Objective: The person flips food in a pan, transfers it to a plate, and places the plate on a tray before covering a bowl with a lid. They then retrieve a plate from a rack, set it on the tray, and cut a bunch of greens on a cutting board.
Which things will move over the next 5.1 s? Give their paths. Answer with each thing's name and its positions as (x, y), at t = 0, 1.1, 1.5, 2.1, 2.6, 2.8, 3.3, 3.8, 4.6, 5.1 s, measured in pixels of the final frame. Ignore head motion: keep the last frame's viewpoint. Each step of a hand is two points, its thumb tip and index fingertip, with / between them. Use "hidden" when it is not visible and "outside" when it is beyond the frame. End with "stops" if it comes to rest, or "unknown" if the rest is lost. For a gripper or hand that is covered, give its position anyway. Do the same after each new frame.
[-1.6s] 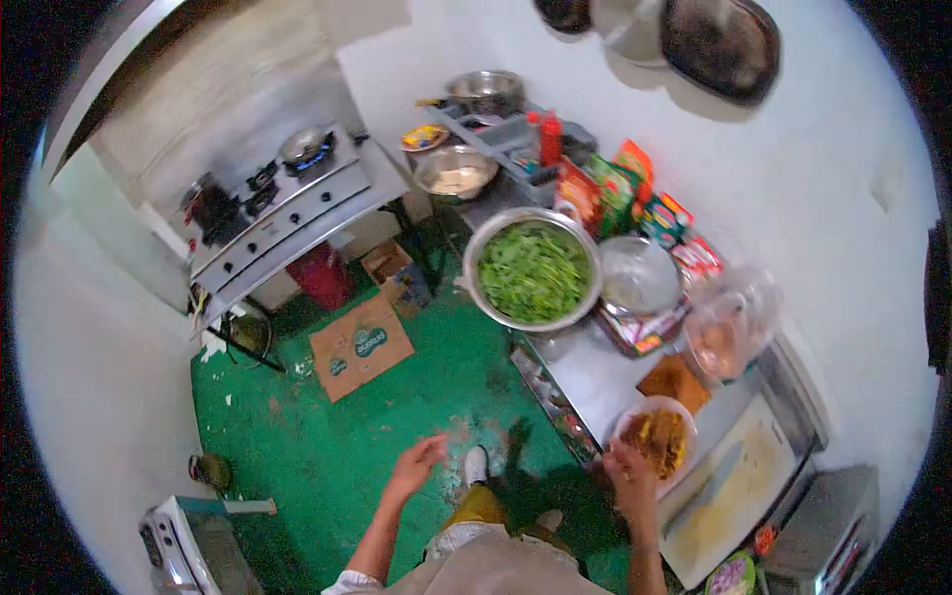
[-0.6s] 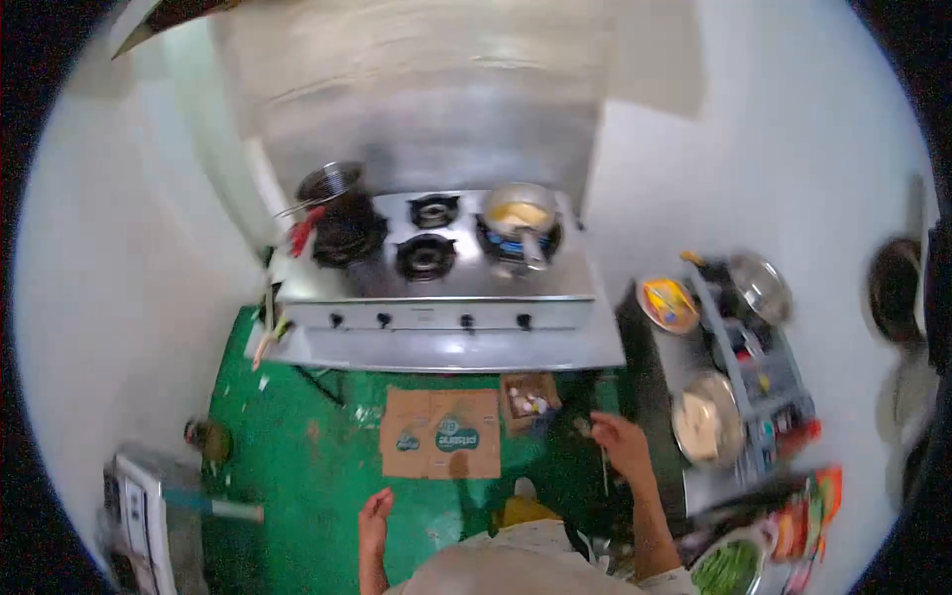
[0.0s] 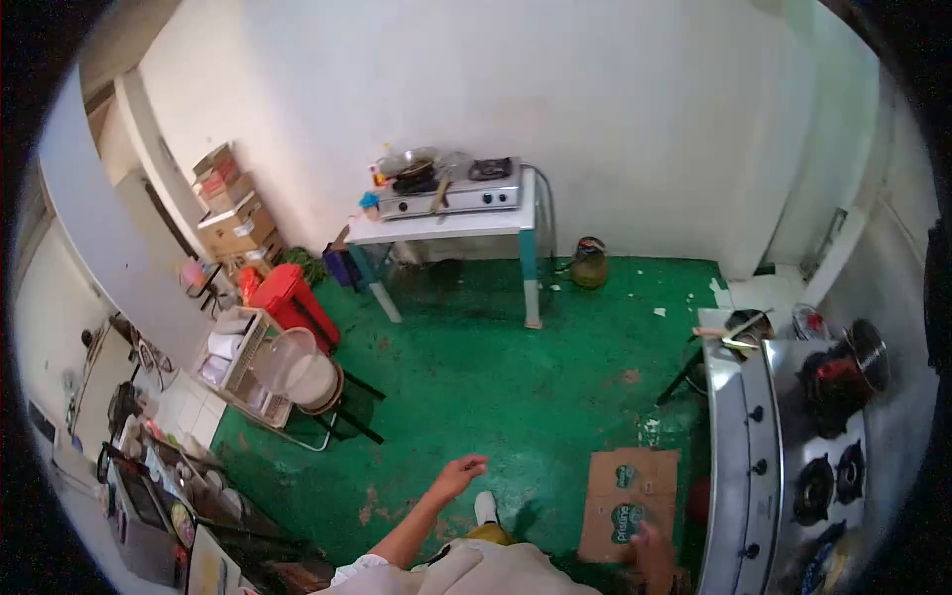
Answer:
long-handled metal spatula: hidden (404, 170) (404, 170) (409, 148) (560, 178) (644, 282) hidden hidden hidden hidden
left hand: (486, 464)/(488, 456) (400, 296)/(400, 297) (369, 276)/(370, 279) (371, 234)/(374, 237) (508, 185)/(519, 190) (574, 239)/(589, 253) (726, 401)/(731, 414) (809, 481)/(807, 488) (836, 517)/(832, 516) (842, 505)/(838, 504)
right hand: (629, 536)/(640, 521) (458, 211)/(459, 216) (406, 173)/(407, 185) (407, 159)/(408, 162) (530, 217)/(545, 212) (568, 329)/(590, 336) unknown

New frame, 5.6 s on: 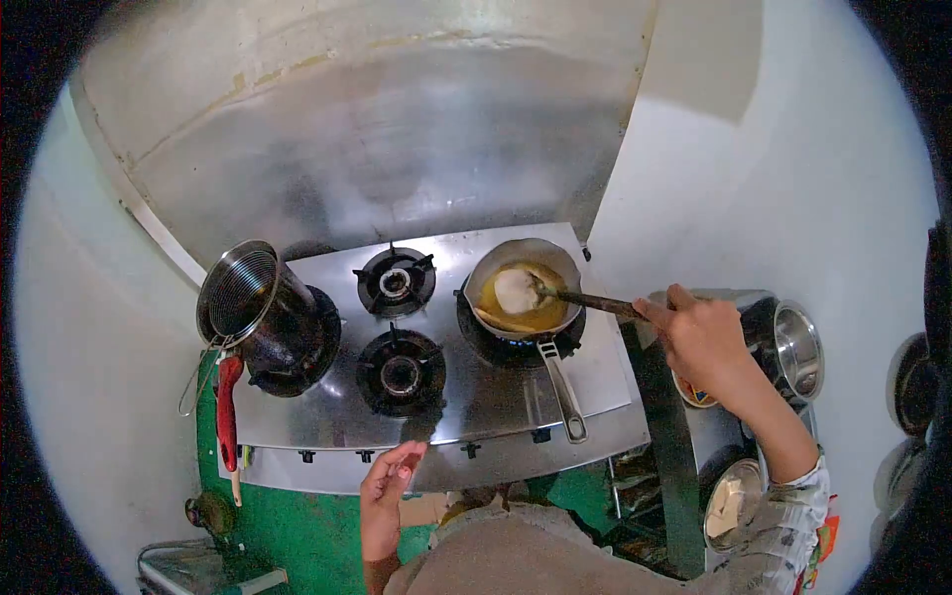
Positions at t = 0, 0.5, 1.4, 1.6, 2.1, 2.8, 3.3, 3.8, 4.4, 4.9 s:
long-handled metal spatula: (580, 299) (575, 311) (595, 277) (600, 287) (592, 297) (583, 289) (571, 296) (582, 311) (589, 285) (537, 257)
square tofu slice: (498, 318) (491, 316) (504, 306) (504, 306) (504, 306) (504, 306) (502, 309) (503, 304) (525, 295) (483, 293)
pale tofu slice: hidden hidden (529, 283) (521, 281) (517, 285) (521, 290) (529, 293) (529, 293) (528, 304) (527, 313)
left hand: (409, 463)/(412, 441) (403, 466)/(408, 447) (355, 497)/(357, 470) (346, 500)/(348, 471) (340, 509)/(342, 480) (344, 514)/(345, 483) (343, 513)/(344, 485) (344, 506)/(345, 477) (353, 509)/(354, 480) (332, 521)/(333, 492)
right hand: (669, 329)/(648, 300) (677, 347)/(653, 313) (665, 303)/(648, 278) (661, 295)/(649, 277) (656, 296)/(650, 288) (646, 282)/(638, 278) (616, 275)/(620, 270) (635, 310)/(627, 302) (646, 263)/(645, 259) (574, 210)/(582, 204)

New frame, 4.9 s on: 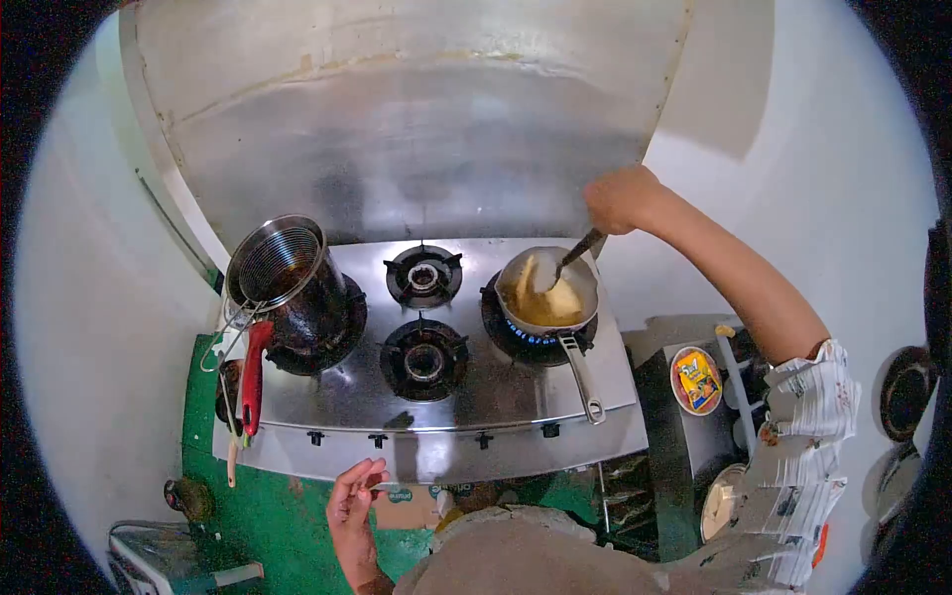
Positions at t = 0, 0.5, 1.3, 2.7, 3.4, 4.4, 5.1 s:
long-handled metal spatula: (576, 251) (584, 246) (587, 283) (601, 288) (617, 314) (628, 321) (621, 365)
square tofu slice: (525, 280) (526, 291) (529, 302) (527, 293) stops
left hand: (368, 483)/(366, 458) (368, 481)/(367, 455) (387, 475)/(385, 448) (372, 474)/(372, 450) (397, 470)/(398, 445) (423, 495)/(417, 466) (491, 492)/(472, 465)
right hand: (609, 215)/(614, 212) (621, 244)/(624, 242) (629, 303)/(624, 287) (661, 334)/(652, 310) (665, 375)/(658, 345) (662, 373)/(655, 360) (624, 407)/(629, 399)

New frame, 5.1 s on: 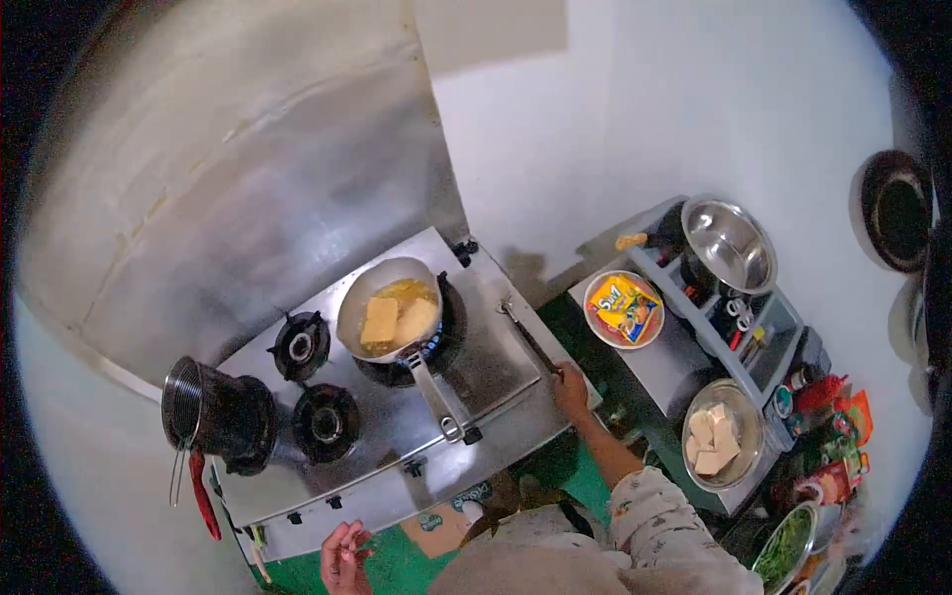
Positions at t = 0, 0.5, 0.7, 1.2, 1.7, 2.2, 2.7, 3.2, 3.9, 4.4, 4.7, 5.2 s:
left hand: (342, 548)/(342, 522) (419, 555)/(424, 522) outside/(505, 567) unknown
right hand: (555, 372)/(558, 361) (585, 464)/(590, 453) (591, 561)/(593, 553) outside outside unknown

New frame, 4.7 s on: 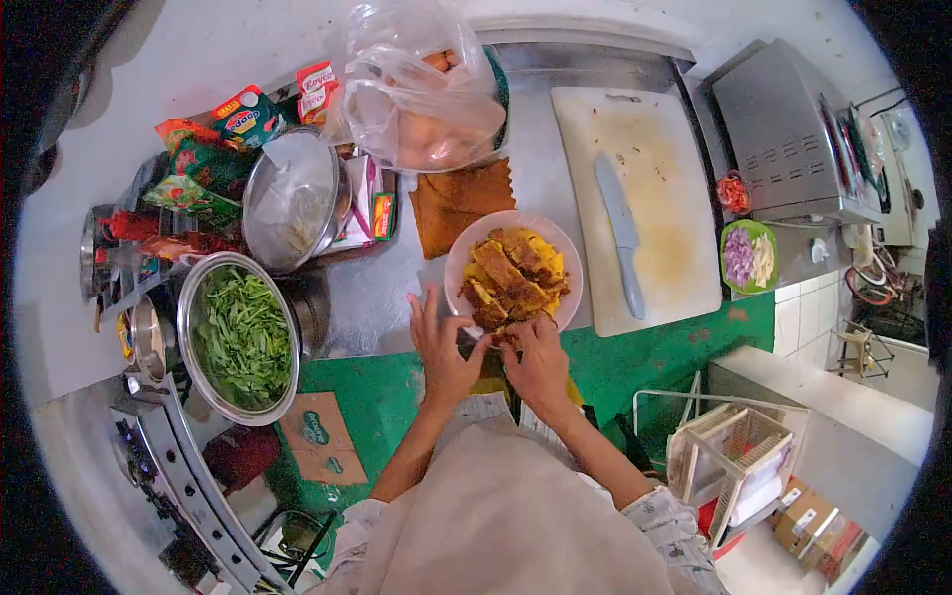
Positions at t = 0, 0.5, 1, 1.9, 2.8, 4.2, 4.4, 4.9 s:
pink plate of sliced omelette: (513, 277) (513, 277) (513, 277) (513, 277) (521, 281) (867, 349) (882, 340) (889, 322)
left hand: (485, 335)/(467, 303) (488, 344)/(485, 333) (483, 340)/(466, 314) (467, 316)/(454, 297) (437, 263)/(438, 237) (875, 318)/(868, 322) (889, 308)/(882, 315) (895, 297)/(889, 301)
right hand: (507, 341)/(515, 325) (508, 345)/(511, 329) (534, 345)/(540, 331) (640, 474)/(669, 452) (592, 279)/(604, 261) (881, 374)/(874, 370) (895, 365)/(887, 363) (901, 338)/(893, 333)

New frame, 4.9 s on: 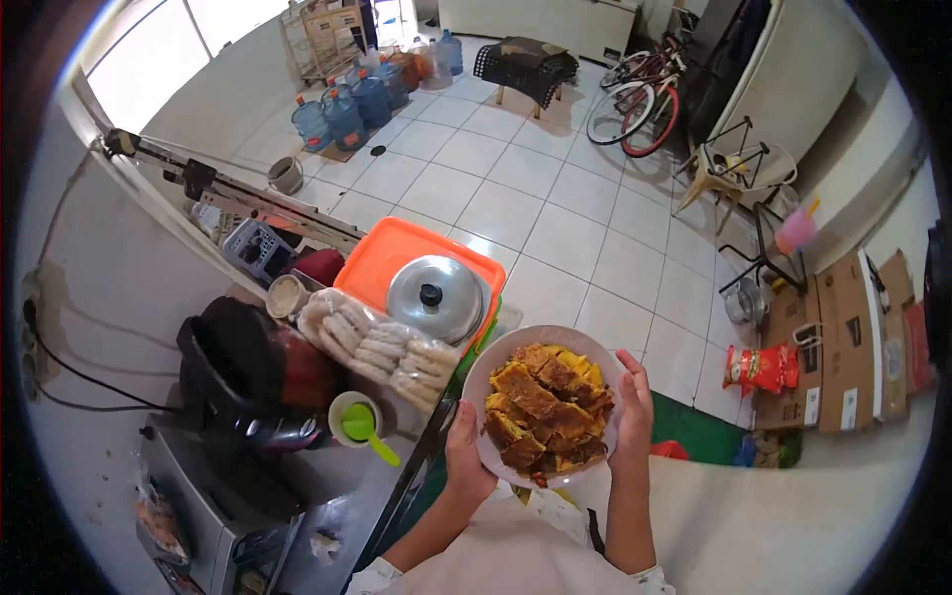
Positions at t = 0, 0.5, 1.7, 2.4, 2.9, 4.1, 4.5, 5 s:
pink plate of sliced omelette: (544, 406) (523, 242) (421, 200) (382, 243) (376, 251) stops
steel lid with black knob: (434, 299) (434, 299) (434, 299) (444, 290) (449, 291) (408, 263) stops
left hand: (461, 395)/(494, 379) (458, 248)/(478, 242) (462, 273)/(436, 288) (450, 277)/(431, 290) (457, 282)/(441, 291) (416, 249)/(394, 252) (412, 248)/(391, 251) (423, 251)/(398, 254)
right hand: (630, 367)/(619, 350) (575, 191)/(559, 207) (429, 161)/(423, 172) (378, 206)/(376, 217) (373, 213)/(374, 224) (383, 207)/(383, 221) stops

